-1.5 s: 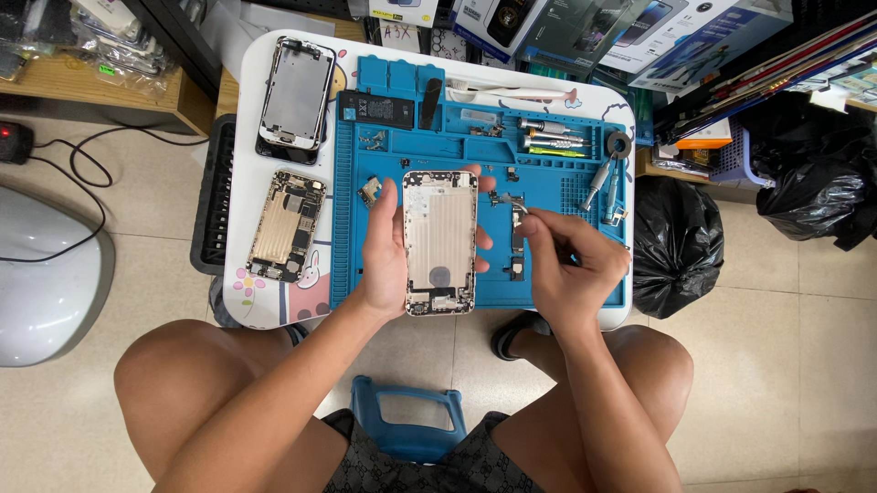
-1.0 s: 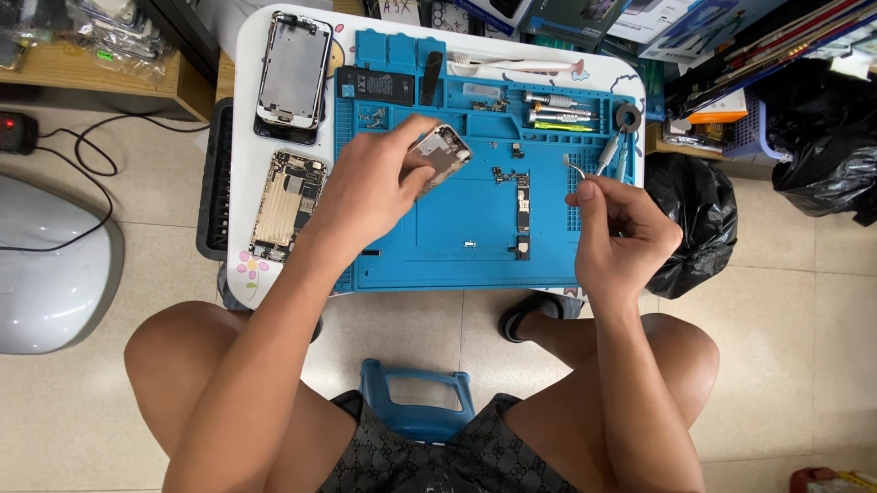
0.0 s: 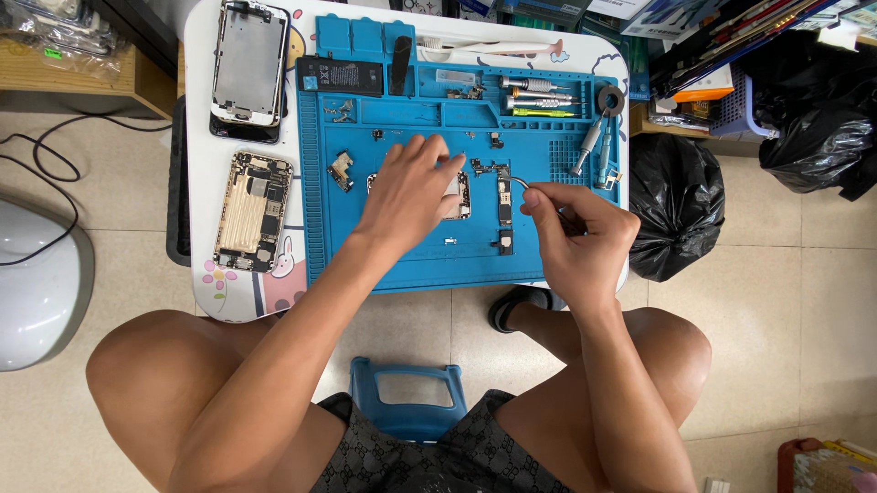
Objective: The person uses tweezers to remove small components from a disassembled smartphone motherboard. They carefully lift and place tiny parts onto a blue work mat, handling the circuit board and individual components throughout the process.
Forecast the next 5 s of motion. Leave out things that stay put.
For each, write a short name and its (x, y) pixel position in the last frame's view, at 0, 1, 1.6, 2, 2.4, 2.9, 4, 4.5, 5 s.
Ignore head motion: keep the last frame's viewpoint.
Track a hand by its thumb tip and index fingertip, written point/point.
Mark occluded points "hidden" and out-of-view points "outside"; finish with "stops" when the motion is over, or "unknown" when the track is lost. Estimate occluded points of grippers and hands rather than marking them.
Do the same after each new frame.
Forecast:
rose-gold empty phone back housing: (441, 196) (418, 202) stops
curved metal tweezers: (548, 203) (497, 229) (490, 205) (488, 203) (494, 219) (506, 220) (497, 209) (498, 204) (509, 189)
left hand: (454, 199)/(461, 163) (456, 190)/(451, 206) (450, 174)/(459, 181) (450, 174)/(457, 177) (455, 198)/(464, 197) (458, 206)/(467, 205) (455, 185)/(460, 179) (449, 177)/(454, 170) (406, 127)/(409, 118)
right hand: (537, 189)/(530, 186) (489, 210)/(475, 226) (488, 194)/(477, 191) (477, 197)/(478, 185) (497, 189)/(471, 232) (488, 206)/(494, 226) (482, 199)/(474, 188) (486, 192)/(482, 177) (502, 186)/(507, 170)

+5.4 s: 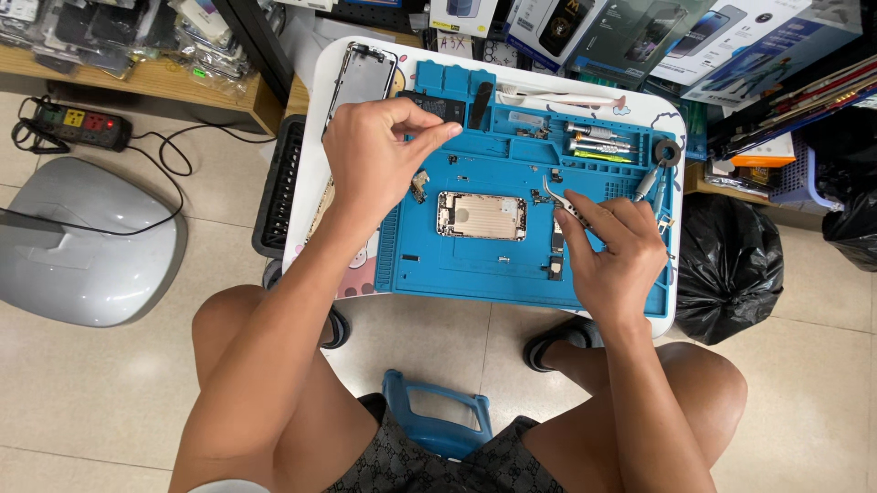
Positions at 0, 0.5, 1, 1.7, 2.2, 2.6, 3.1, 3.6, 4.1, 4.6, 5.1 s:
curved metal tweezers: (569, 207) (573, 209) (583, 212) (582, 214) (573, 215) (589, 214) (573, 225) (576, 232) (562, 239) stops
small gold and black flex circuit piece: (419, 185) (419, 185) (419, 185) (419, 185) (422, 189) (499, 202) (520, 214) (513, 203) stops
left hand: (447, 121)/(439, 120) (438, 125)/(421, 146) (428, 123)/(428, 139) (439, 145)/(426, 146) (432, 182)/(427, 175) (506, 203)/(510, 171) (535, 242)/(528, 185) (515, 221)/(507, 166) (509, 219)/(500, 170) stops
right hand: (562, 208)/(569, 194) (568, 212)/(576, 197) (576, 216)/(584, 197) (572, 217)/(580, 199) (566, 211)/(571, 196) (582, 209)/(561, 205) (538, 219)/(533, 232) (565, 222)/(554, 213) (546, 230)/(542, 213) (543, 231)/(542, 216) (543, 233)/(541, 221)

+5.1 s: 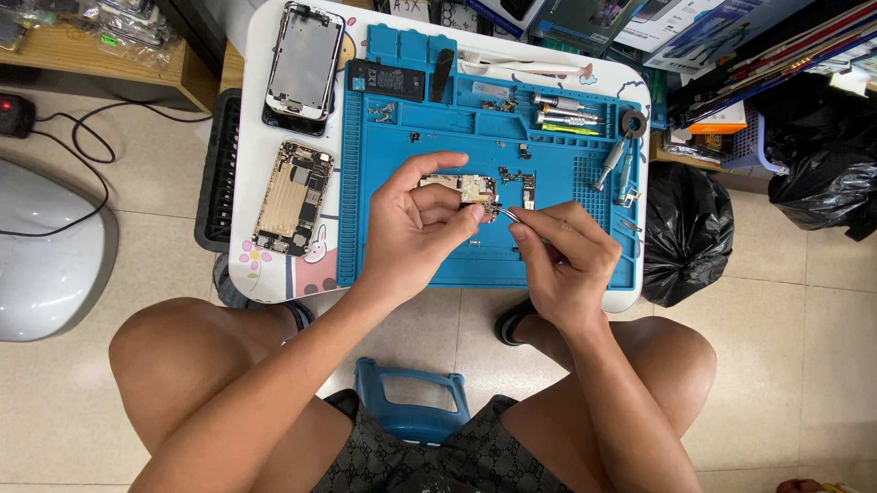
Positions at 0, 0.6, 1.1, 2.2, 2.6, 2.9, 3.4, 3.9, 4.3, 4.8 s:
curved metal tweezers: (532, 229) (529, 228) (534, 230) (533, 232) (529, 235) (529, 236) (527, 238) (525, 239) stops
left hand: (479, 213)/(468, 160) (481, 211)/(467, 156) (484, 209)/(474, 150) (487, 210)/(478, 154) (484, 208)/(474, 156) (480, 207)/(469, 154) (478, 205)/(462, 154) (476, 205)/(459, 166) (474, 204)/(452, 168) (472, 201)/(446, 171)
right hand: (515, 220)/(513, 208) (515, 221)/(511, 210) (519, 222)/(516, 213) (515, 221)/(510, 215) (511, 224)/(506, 218) (511, 226)/(506, 220) (509, 227)/(504, 221) (507, 230)/(500, 223) stops

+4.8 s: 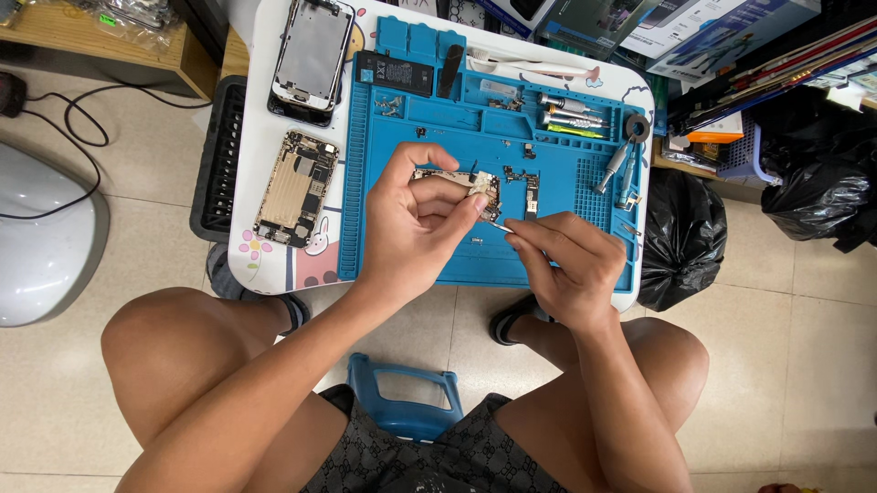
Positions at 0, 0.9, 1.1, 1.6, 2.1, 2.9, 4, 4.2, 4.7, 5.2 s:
curved metal tweezers: (528, 241) (526, 240) (531, 238) (534, 236) (533, 233) (530, 239) (533, 231) (534, 229) (536, 224) (533, 219)
left hand: (483, 198)/(458, 166) (482, 196)/(455, 172) (482, 196)/(454, 169) (485, 197)/(459, 172) (482, 198)/(462, 182) (481, 197)/(455, 188) (477, 189)/(452, 172) (481, 192)/(462, 174) (482, 198)/(466, 149) (496, 211)/(489, 173)
right hand: (512, 229)/(503, 222) (510, 229)/(505, 223) (515, 226)/(513, 213) (517, 225)/(521, 211) (518, 222)/(513, 215) (514, 227)/(507, 223) (516, 218)/(516, 208) (517, 215)/(516, 203) (524, 213)/(520, 199) (519, 212)/(520, 194)

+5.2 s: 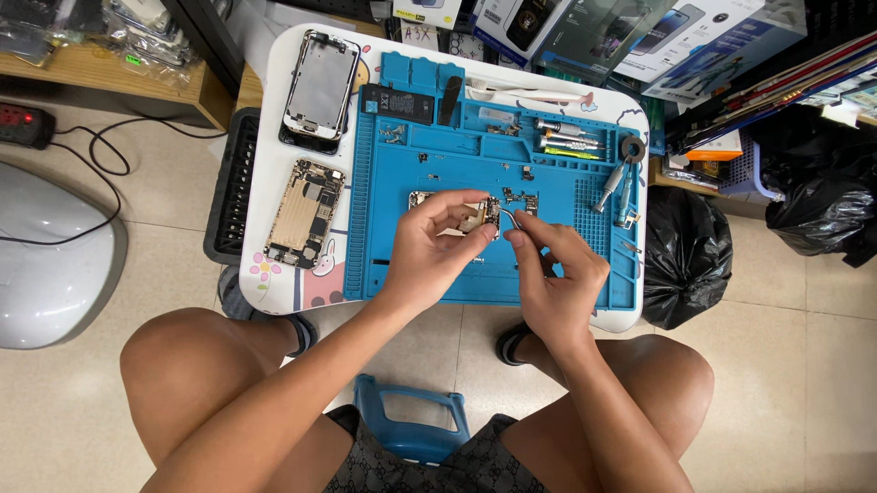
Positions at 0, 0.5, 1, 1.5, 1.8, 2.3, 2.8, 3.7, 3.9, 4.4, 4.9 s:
curved metal tweezers: (529, 237) (527, 238) (524, 237) (521, 243) (525, 249) (526, 247) (528, 240) (508, 256) (507, 258) (518, 253) (523, 256)
small gold and black flex circuit piece: (484, 215) (488, 219) (489, 223) (491, 225) (487, 226) (483, 228) (484, 228) (480, 230) (480, 231) (481, 229) (477, 238)
left hand: (493, 230)/(486, 194) (486, 219)/(484, 206) (486, 222)/(486, 212) (483, 222)/(483, 215) (482, 223)/(481, 214) (477, 221)/(475, 212) (478, 221)/(476, 212) (476, 223)/(473, 213) (474, 220)/(471, 212) (479, 223)/(475, 212) (475, 239)/(473, 231)
right hand: (515, 231)/(516, 214) (516, 226)/(509, 215) (517, 227)/(512, 216) (511, 230)/(502, 227) (505, 236)/(497, 227) (505, 233)/(500, 229) (510, 229)/(499, 226) (503, 230)/(489, 239) stops

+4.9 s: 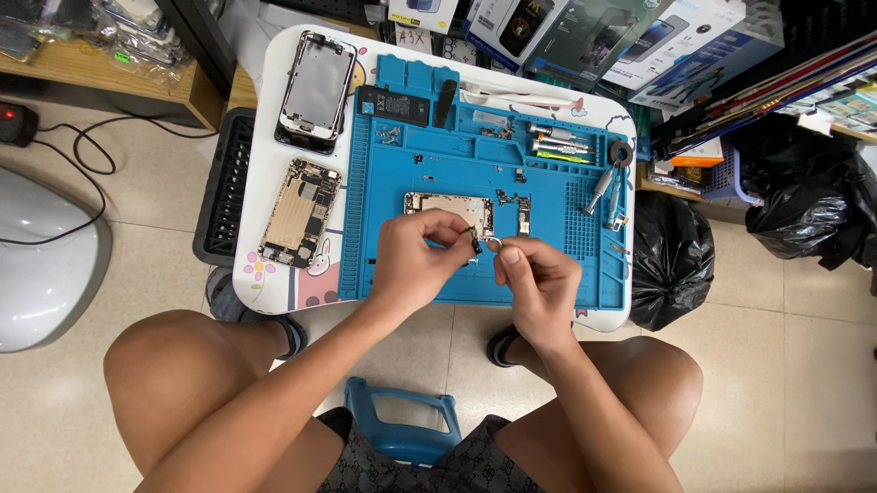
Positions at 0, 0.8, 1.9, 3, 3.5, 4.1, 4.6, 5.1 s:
curved metal tweezers: (518, 256) (525, 249) (525, 254) (519, 254) (533, 258) (541, 251) (556, 234) (567, 229)
small gold and black flex circuit piece: (473, 238) (488, 236) (475, 233) (466, 231) (456, 204) (499, 236) (517, 210) (521, 206)
left hand: (471, 239)/(469, 231) (483, 232)/(500, 221) (484, 235)/(485, 227) (466, 223)/(470, 234) (451, 205)/(453, 217) (485, 238)/(499, 228) (455, 192)/(459, 190) (376, 133)/(376, 129)
right hand: (505, 243)/(487, 245) (508, 243)/(509, 235) (504, 244)/(498, 239) (497, 245)/(492, 240) (507, 247)/(500, 236) (497, 246)/(493, 250) (519, 224)/(516, 233) (524, 217)/(522, 226)

